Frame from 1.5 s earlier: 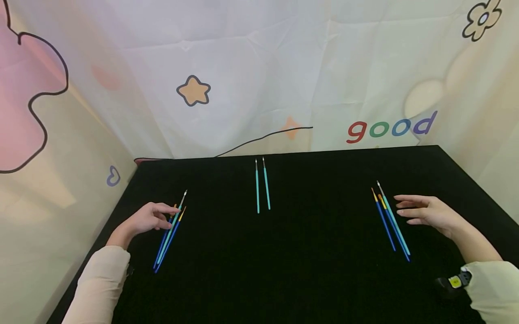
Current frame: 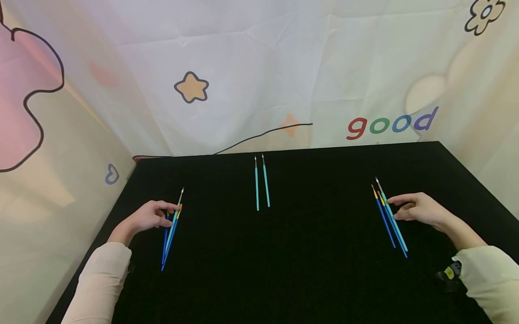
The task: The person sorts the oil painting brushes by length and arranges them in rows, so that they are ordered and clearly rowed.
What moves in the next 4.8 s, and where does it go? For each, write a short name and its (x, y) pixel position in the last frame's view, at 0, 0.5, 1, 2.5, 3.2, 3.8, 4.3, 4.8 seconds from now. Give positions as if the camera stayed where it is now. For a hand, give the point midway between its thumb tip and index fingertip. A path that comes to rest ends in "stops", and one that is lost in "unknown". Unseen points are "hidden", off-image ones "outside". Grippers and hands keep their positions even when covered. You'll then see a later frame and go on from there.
left hand: (185, 212) (184, 212) (184, 212) (187, 214) (187, 212) (186, 212) (186, 211) (190, 198)

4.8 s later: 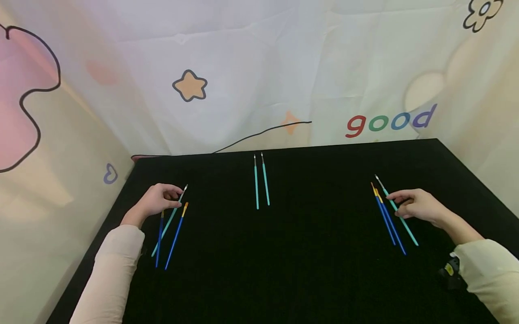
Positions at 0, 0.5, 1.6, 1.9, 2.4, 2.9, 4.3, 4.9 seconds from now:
teal paintbrush: (170, 221) (171, 220) (168, 213) (170, 212) (176, 207) (184, 201) (210, 191) (219, 186)
teal paintbrush: (397, 211) (397, 210) (400, 210) (400, 208) (398, 203) (391, 200) (380, 200) (376, 198)
blue paintbrush with gold ferrule: (160, 236) hidden (141, 241) stops
left hand: (189, 197) (190, 199) (187, 190) (186, 189) (189, 188) (196, 185) (221, 176) (229, 172)
right hand: (385, 202) (385, 202) (388, 200) (389, 199) (386, 195) (381, 191) (370, 191) (368, 189)

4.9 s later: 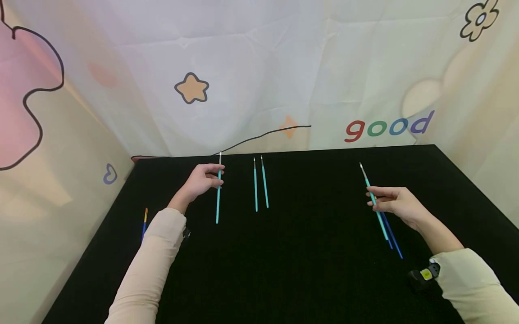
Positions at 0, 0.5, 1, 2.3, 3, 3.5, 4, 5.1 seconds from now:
teal paintbrush: (219, 187) (223, 185) (225, 183) (241, 184) (244, 184) (253, 185) stops
teal paintbrush: (374, 202) (373, 201) (371, 199) (367, 196) (355, 194) (347, 193) (333, 186) (296, 180)
left hand: (229, 174) (233, 171) (234, 171) (248, 172) (251, 172) (253, 175) stops
right hand: (366, 193) (366, 192) (364, 191) (360, 187) (349, 186) (341, 185) (328, 180) (294, 174)

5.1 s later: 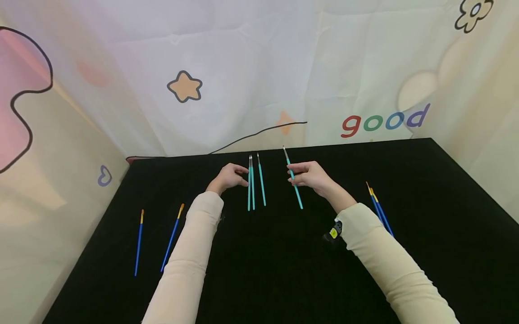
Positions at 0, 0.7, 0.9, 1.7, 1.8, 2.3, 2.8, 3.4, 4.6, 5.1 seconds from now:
teal paintbrush: (293, 177) (281, 176) (278, 175) (272, 175) (272, 176) (271, 176) stops
left hand: (252, 176) (252, 176) (252, 177) (251, 177) (252, 176) (251, 176) (247, 173) (246, 174) (244, 179) (242, 187)
right hand: (290, 172) (280, 171) (277, 170) (272, 171) (272, 171) (269, 173) (270, 171) (274, 170) (286, 175) (289, 184)

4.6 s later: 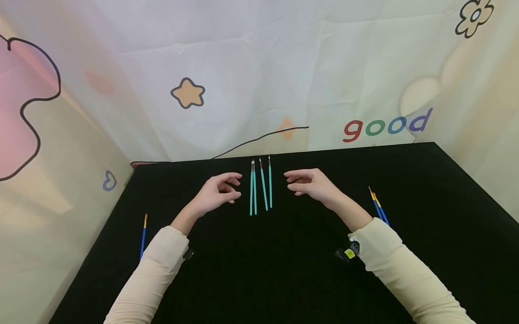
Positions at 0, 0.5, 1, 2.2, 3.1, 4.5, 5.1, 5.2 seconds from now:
left hand: (246, 183) (243, 191) (240, 201) (228, 224) (201, 222) (190, 222) (189, 227) (189, 228)
right hand: (288, 180) (290, 189) (298, 198) (329, 215) (355, 209) (374, 208) stops

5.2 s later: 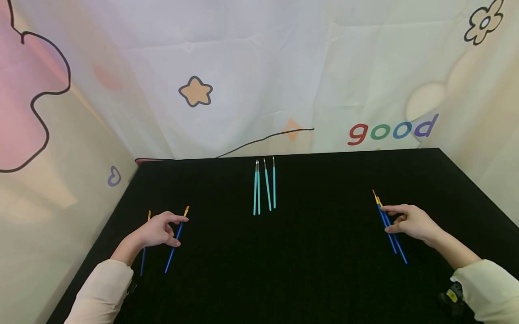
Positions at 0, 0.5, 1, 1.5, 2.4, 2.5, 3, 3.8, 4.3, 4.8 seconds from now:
blue paintbrush with gold ferrule: (177, 239) (174, 238) (178, 236) (187, 234) (202, 233) (204, 231) (210, 228) (217, 225) (223, 226) (230, 231)
blue paintbrush with gold ferrule: (392, 229) (393, 230) (392, 229) (392, 230) (396, 229) (396, 228) (398, 227) (391, 219) (376, 219) (365, 223)
left hand: (193, 226) (189, 226) (192, 224) (200, 222) (214, 220) (215, 219) (220, 217) (226, 213) (232, 214) (240, 219)
right hand: (377, 214) (377, 215) (379, 213) (378, 215) (382, 215) (382, 215) (385, 212) (379, 202) (365, 202) (353, 206)

